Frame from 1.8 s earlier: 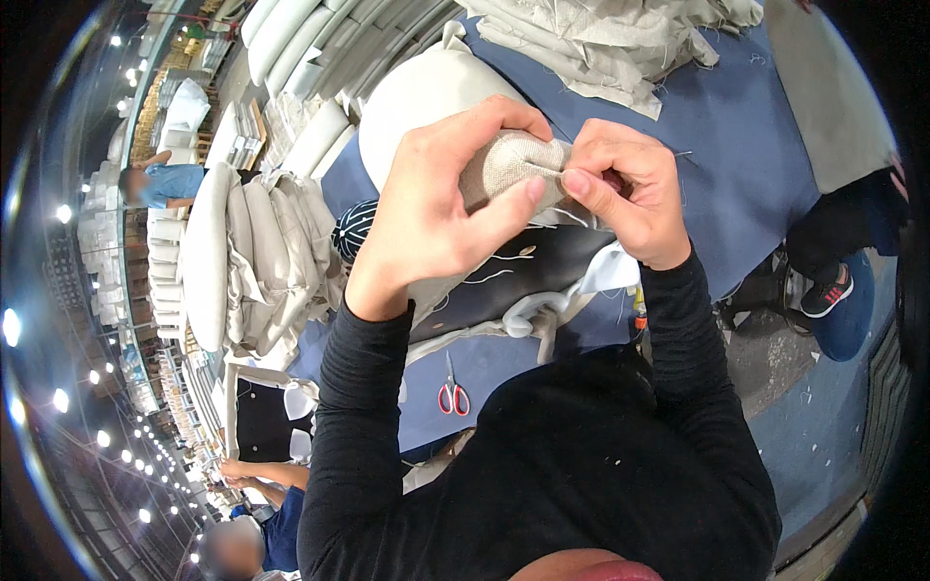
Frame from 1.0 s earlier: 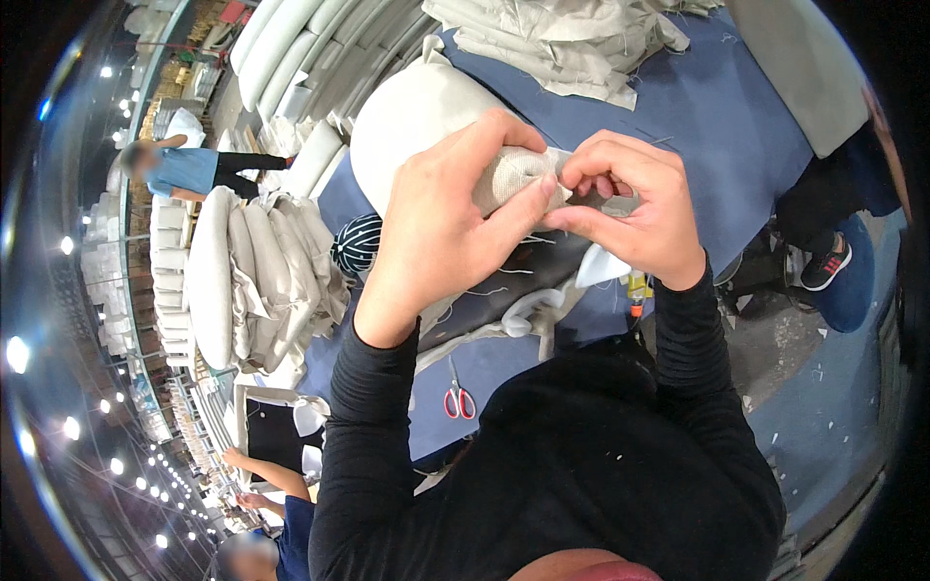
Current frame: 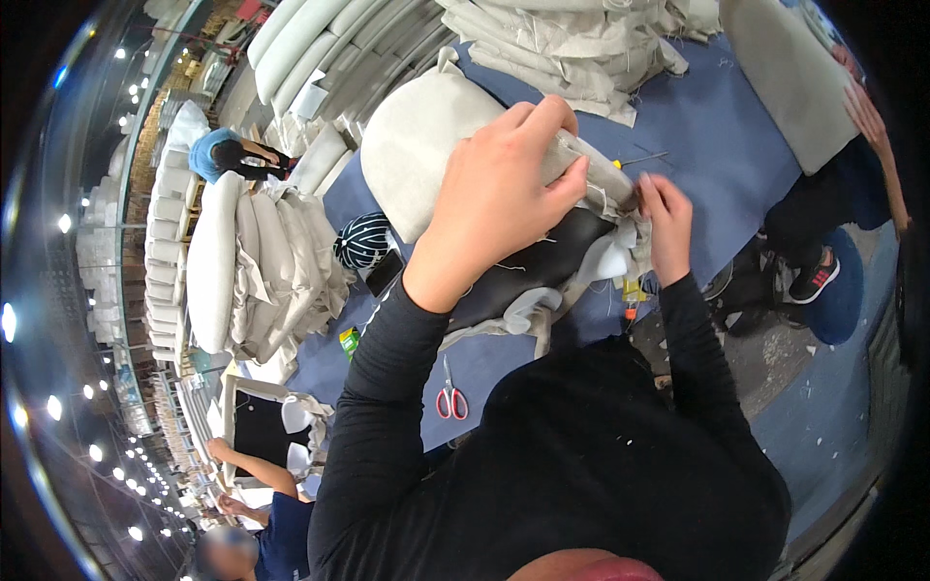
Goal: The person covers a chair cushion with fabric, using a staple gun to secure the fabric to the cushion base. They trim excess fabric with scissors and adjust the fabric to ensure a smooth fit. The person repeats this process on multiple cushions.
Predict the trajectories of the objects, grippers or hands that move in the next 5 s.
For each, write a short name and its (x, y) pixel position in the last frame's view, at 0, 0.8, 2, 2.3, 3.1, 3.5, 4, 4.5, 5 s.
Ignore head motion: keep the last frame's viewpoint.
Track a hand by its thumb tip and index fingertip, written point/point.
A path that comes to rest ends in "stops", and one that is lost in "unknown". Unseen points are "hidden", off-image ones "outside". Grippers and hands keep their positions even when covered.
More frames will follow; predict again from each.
beige fabric-covered seat cushion with black underside: (523, 254) (483, 293) (505, 274) (503, 273) (473, 294) (418, 405) (424, 418) (513, 340) (508, 282)
yellow pneumatic staple gun: (634, 290) (670, 268) (642, 190) (642, 184) (679, 189) (666, 242) stops
left hand: (578, 166)/(561, 134) (535, 182)/(493, 143) (554, 152)/(531, 88) (549, 149)/(525, 86) (502, 204)/(435, 134) (400, 393)/(340, 358) (382, 458)/(389, 378) (447, 358)/(464, 353) (463, 282)/(430, 274)
right hand: (641, 181)/(631, 185) (674, 282)/(681, 242) (625, 218)/(632, 193) (620, 218)/(628, 189) (659, 205)/(664, 188) (630, 199)/(640, 170) (408, 310)/(408, 294) (550, 215)/(532, 181) (544, 219)/(550, 193)

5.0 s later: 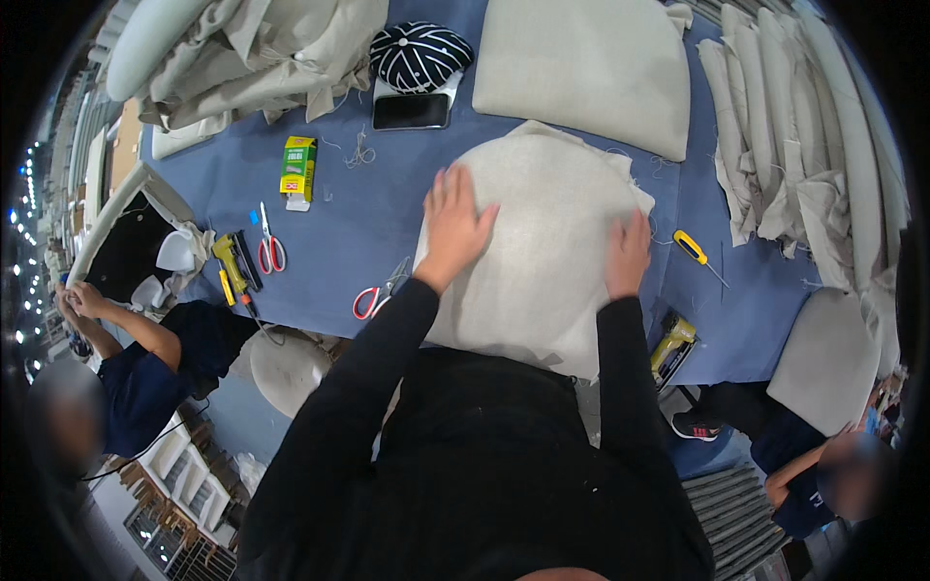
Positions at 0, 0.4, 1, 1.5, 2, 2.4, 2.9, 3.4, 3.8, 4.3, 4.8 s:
beige fabric-covered seat cushion with black underside: (535, 247) (531, 251) (544, 249) (526, 260) (535, 273) (614, 330) (655, 409) (629, 350) (515, 267) (524, 264) (530, 268)
red and white handled scissors: (381, 293) (381, 293) (366, 271) (342, 284) stops
left hand: (494, 207)/(465, 166) (562, 170)/(557, 141) (382, 289)/(372, 270) (396, 277)/(423, 269) (417, 265)/(407, 231) (332, 270)/(381, 241) (544, 372)/(549, 338) (510, 277)/(497, 263) (421, 275)/(387, 252) (449, 214)/(425, 189) (450, 210)/(427, 187)
right hand: (613, 225)/(636, 209) (586, 163)/(586, 148) (618, 321)/(651, 300) (664, 316)/(640, 301) (634, 311)/(636, 285) (767, 398)/(763, 355) (788, 422)/(791, 384) (756, 346)/(764, 318) (656, 265)/(636, 252) (649, 204)/(619, 192) (640, 304)/(604, 298)

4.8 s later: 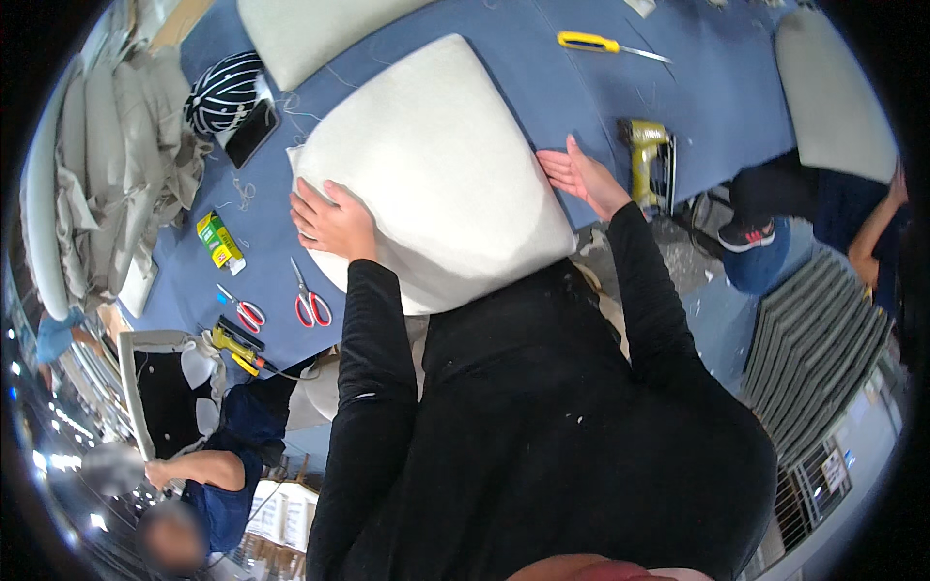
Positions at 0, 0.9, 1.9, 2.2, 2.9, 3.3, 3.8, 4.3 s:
beige fabric-covered seat cushion with black underside: (433, 177) (428, 177) (295, 347) (312, 378) (320, 414) (343, 336) (329, 345) (334, 343)
yellow pneumatic staple gun: (647, 160) (647, 160) (643, 143) (633, 137) (553, 415) (571, 420) (568, 372) (572, 353)
left hand: (330, 184)/(299, 182) (299, 216)/(305, 217) (257, 346)/(154, 270) (238, 357)/(199, 256) (288, 404)/(377, 228) (339, 243)/(376, 177) (301, 212)/(378, 133) (346, 216)/(407, 131)
right hand: (573, 135)/(541, 154) (549, 181)/(544, 180) (622, 152)/(645, 126) (610, 138)/(629, 110) (525, 324)/(542, 272) (545, 341)/(567, 301) (526, 309)/(555, 259) (529, 305)/(556, 257)

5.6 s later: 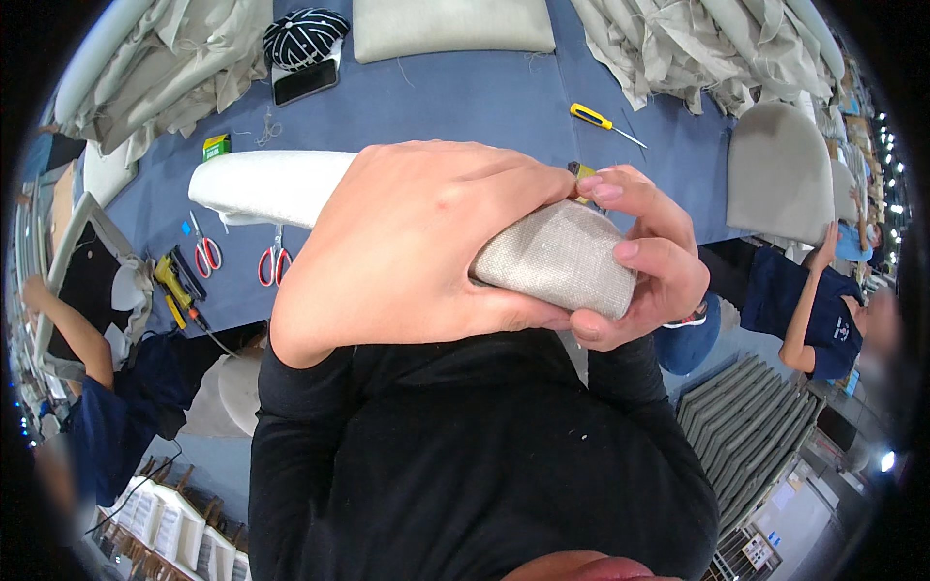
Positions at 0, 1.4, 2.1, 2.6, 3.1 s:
beige fabric-covered seat cushion with black underside: (436, 232) (547, 167) (477, 163) (510, 182) (512, 181)
yellow pneumatic staple gun: (584, 177) (584, 177) (628, 213) (628, 191) (608, 187)
left hand: (532, 312)/(556, 189) (616, 106)/(593, 52) (582, 34)/(543, 35) (626, 109)/(658, 62) (597, 120)/(666, 71)
right hand: (538, 320)/(612, 240) (592, 169)/(597, 166) (615, 221)/(620, 201) (606, 201)/(608, 186) (579, 212)/(622, 185)

